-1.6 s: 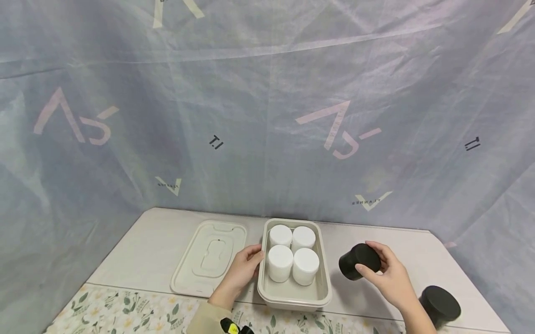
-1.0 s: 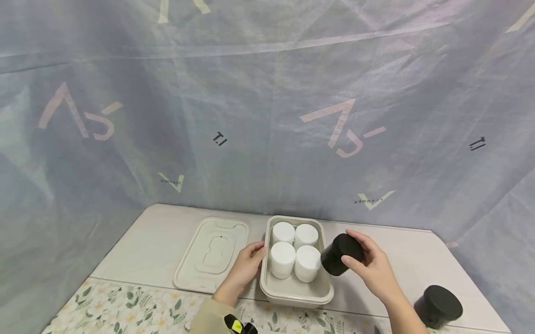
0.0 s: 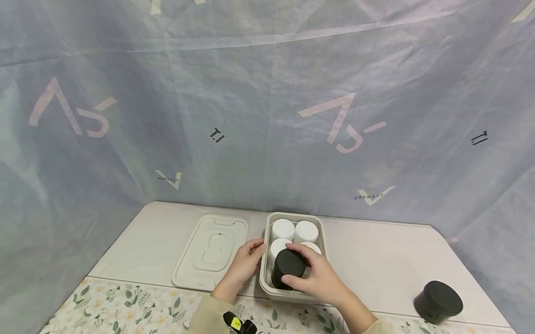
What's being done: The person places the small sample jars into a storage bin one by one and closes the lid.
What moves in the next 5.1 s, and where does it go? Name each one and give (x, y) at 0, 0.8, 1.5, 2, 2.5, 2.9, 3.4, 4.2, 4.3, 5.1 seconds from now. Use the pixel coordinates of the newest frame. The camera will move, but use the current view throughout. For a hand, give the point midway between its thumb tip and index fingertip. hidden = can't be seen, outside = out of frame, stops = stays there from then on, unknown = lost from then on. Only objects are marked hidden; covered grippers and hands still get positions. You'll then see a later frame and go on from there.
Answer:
black cylindrical jar: (288, 268) (279, 272) stops
right hand: (285, 261) (274, 271) (274, 273) (284, 270) (306, 262) (329, 256) (365, 256) (420, 266) (423, 267) (431, 279)

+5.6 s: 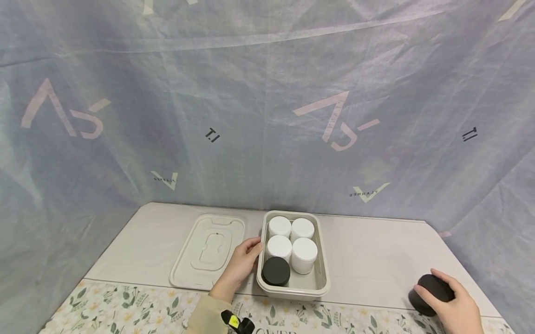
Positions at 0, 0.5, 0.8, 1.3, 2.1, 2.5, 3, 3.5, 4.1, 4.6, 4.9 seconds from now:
black cylindrical jar: (431, 295) (412, 282) (395, 271) (369, 260) (337, 253) (324, 257) (311, 267) (310, 269) (306, 272) stops
right hand: (428, 276) (406, 266) (389, 257) (363, 247) (330, 243) (316, 248) (302, 258) (299, 265) (296, 270) stops

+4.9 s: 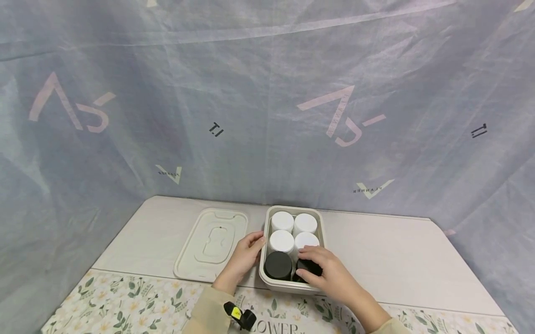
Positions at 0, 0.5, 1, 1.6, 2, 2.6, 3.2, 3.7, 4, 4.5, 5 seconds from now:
off-white plastic bin lid: (211, 243) (211, 243) (211, 243) (211, 243) (213, 245) (209, 245) (224, 243) (227, 236) (237, 233) (265, 226) hidden
left hand: (265, 235) (253, 232) (211, 230) (187, 237) (183, 239) (182, 233) (214, 226) (211, 238) (211, 233) (237, 225) unknown
right hand: (298, 265) (289, 253) (255, 229) (229, 244) (230, 248) (228, 248) (219, 231) (241, 222) (264, 217) (294, 219) unknown

